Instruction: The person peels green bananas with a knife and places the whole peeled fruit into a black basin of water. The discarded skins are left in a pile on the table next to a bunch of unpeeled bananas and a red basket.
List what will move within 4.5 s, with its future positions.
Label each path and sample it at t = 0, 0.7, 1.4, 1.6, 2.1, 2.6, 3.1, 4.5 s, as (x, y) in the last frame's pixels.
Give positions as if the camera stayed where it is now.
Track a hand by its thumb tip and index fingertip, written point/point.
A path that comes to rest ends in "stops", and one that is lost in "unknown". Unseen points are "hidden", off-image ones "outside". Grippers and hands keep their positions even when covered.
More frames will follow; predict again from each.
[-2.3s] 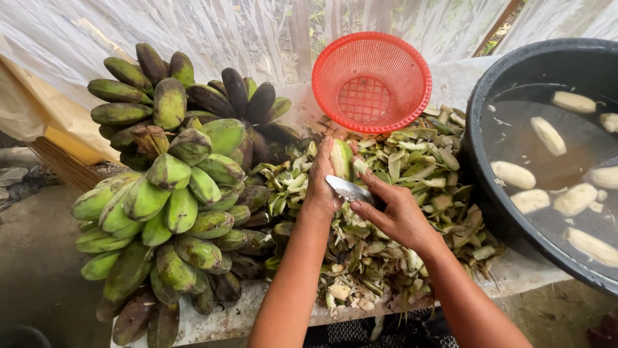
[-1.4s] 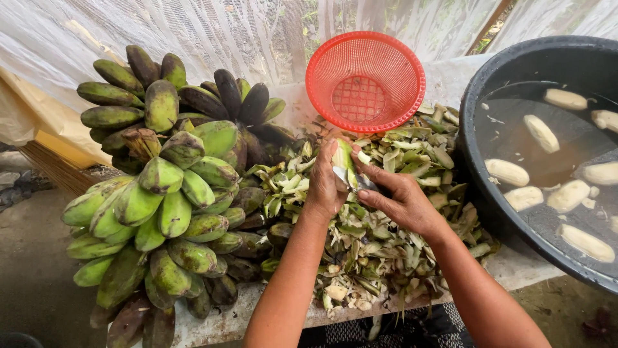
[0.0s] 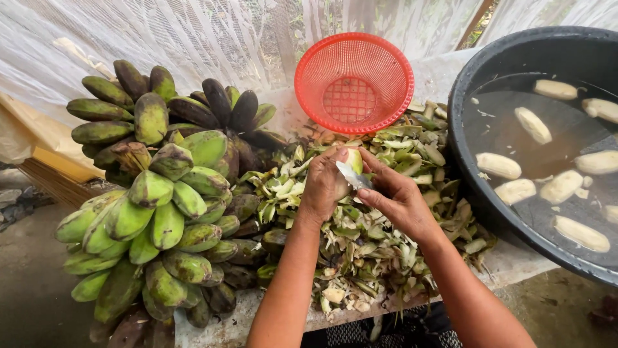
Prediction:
green banana with pale flesh: (351, 166) (335, 165) (327, 162) (326, 160) (332, 156) (330, 158) (339, 167) (344, 156)
steel kitchen knife: (359, 181) (402, 193) (342, 193) (342, 181) (350, 180) (360, 198) (378, 205) (359, 181)
left hand: (341, 149)/(360, 150) (316, 138)/(342, 132) (305, 139)/(328, 139) (303, 139)/(326, 137) (307, 143)/(331, 134) (309, 146)/(325, 134) (319, 143)/(345, 141) (326, 149)/(338, 153)
right hand: (359, 194)/(363, 152) (407, 159)/(378, 149) (338, 207)/(335, 166) (339, 195)/(338, 166) (347, 195)/(348, 155) (361, 176)/(346, 158) (390, 174)/(373, 169) (359, 186)/(356, 151)

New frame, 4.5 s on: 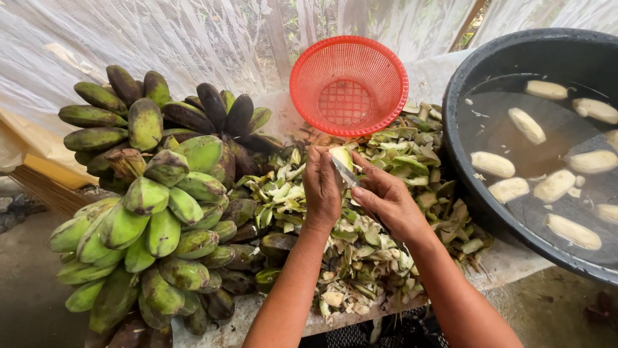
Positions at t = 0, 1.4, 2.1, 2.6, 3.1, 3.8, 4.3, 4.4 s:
green banana with pale flesh: (341, 162) (338, 163) (338, 169) (350, 169) (346, 172) (321, 169) stops
steel kitchen knife: (356, 187) (352, 190) (385, 205) (363, 194) (378, 207) (340, 199) (342, 190) (338, 186)
left hand: (324, 155)/(335, 159) (317, 153)/(334, 151) (310, 150)/(339, 146) (336, 160)/(332, 155) (329, 157)/(325, 155) (292, 148)/(318, 137) (301, 150)/(317, 149) (303, 148)/(319, 149)
right hand: (356, 192)/(353, 157) (350, 196)/(354, 168) (389, 172)/(359, 163) (361, 191)/(352, 163) (381, 173)/(359, 173) (335, 213)/(341, 163) (338, 203)/(336, 166) (337, 200)/(335, 166)

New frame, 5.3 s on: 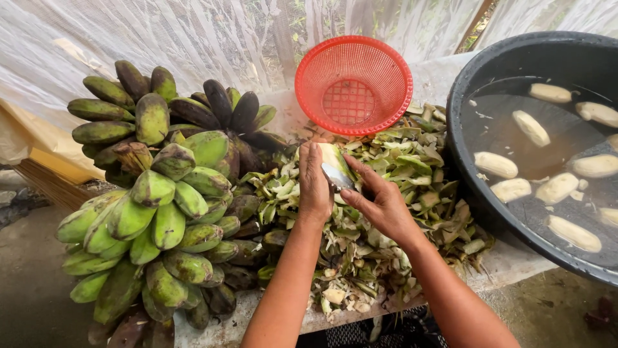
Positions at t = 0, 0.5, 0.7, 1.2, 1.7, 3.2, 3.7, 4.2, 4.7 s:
green banana with pale flesh: (333, 163) (328, 164) (319, 162) (326, 165) (323, 162) (329, 169) (327, 163) (325, 161) (328, 167)
steel kitchen knife: (345, 184) (379, 200) (404, 205) (343, 194) (358, 205) (360, 155) (342, 184) (360, 156) (344, 167)
left hand: (310, 146)/(324, 145) (307, 144)/(329, 141) (290, 143)/(320, 132) (302, 144)/(319, 140) (300, 141)/(314, 139) (315, 146)/(331, 137) (313, 145)/(331, 138) (312, 141)/(328, 134) (319, 144)/(328, 134)
right hand: (343, 194)/(347, 157) (386, 166)/(361, 166) (392, 177)/(386, 149) (338, 207)/(343, 160) (347, 194)/(340, 162) (357, 159)/(355, 125) (340, 197)/(338, 150) (363, 165)/(357, 162) (347, 173)/(354, 181)

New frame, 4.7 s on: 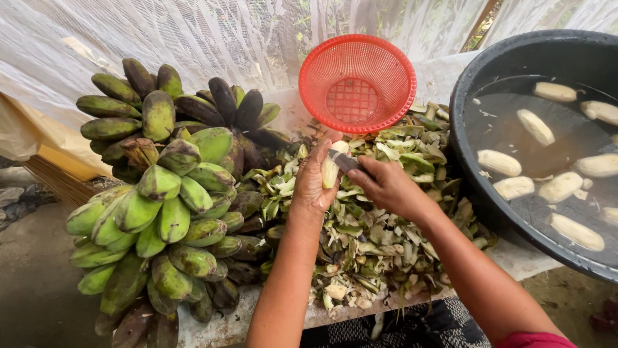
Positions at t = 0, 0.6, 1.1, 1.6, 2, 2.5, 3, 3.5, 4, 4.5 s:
steel kitchen knife: (349, 164) (335, 193) (348, 181) (336, 196) (341, 182) (343, 179) (345, 176) (352, 178) (347, 194) (364, 156)
left hand: (324, 142)/(333, 132) (326, 143)/(337, 136) (328, 147)/(342, 144) (329, 144)/(343, 141) (325, 144)/(340, 143) (320, 142)/(343, 143) (326, 145)/(346, 141) (334, 147)/(346, 138) (337, 148)/(344, 138) (329, 144)/(341, 137)
right hand: (351, 171)/(359, 179) (343, 199)/(353, 200) (350, 190)/(359, 188) (344, 208)/(354, 204) (343, 195)/(357, 193) (347, 189)/(352, 186) (351, 187)/(355, 192) (354, 190)/(362, 195) (351, 200)/(363, 201) (366, 164)/(369, 177)

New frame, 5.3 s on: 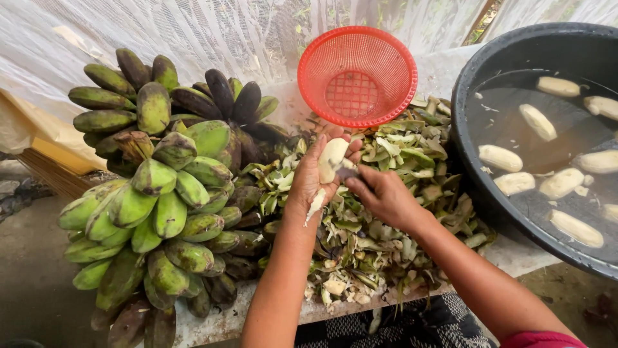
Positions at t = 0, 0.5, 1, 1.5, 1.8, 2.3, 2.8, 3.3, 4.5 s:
steel kitchen knife: (348, 173) (366, 154) (350, 186) (355, 163) (356, 161) (351, 169) (349, 174) (353, 173) (347, 186)
left hand: (321, 136)/(340, 127) (327, 140)/(344, 133) (328, 141)/(340, 132) (321, 138)/(339, 132) (326, 140)/(341, 134) (326, 140)/(342, 135) (327, 140)/(341, 136) (328, 143)/(343, 138) (323, 143)/(337, 141)
right hand: (347, 184)/(355, 191) (365, 166)/(368, 177) (353, 191)/(356, 194) (355, 172)/(357, 180) (354, 170)/(366, 183) (353, 177)/(362, 184) (349, 186)/(356, 189) (355, 182)/(368, 184) (348, 195)/(363, 192)

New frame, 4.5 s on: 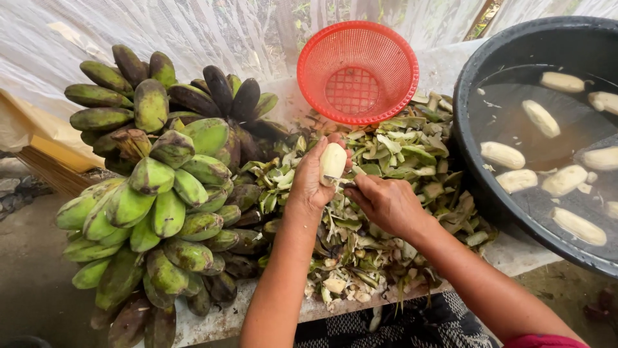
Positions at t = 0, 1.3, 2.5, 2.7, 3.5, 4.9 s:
steel kitchen knife: (346, 183) (361, 158) (344, 179) (353, 167) (354, 179) (361, 166)
left hand: (322, 139)/(336, 137) (332, 137)/(344, 138) (331, 135)/(344, 141) (332, 136)/(344, 140) (333, 138)/(343, 142) (336, 142)/(346, 147)
right hand: (347, 192)/(362, 189) (361, 166)/(369, 179) (345, 189)/(357, 188) (353, 177)/(361, 183) (355, 192)/(373, 190) (362, 175)/(367, 188)

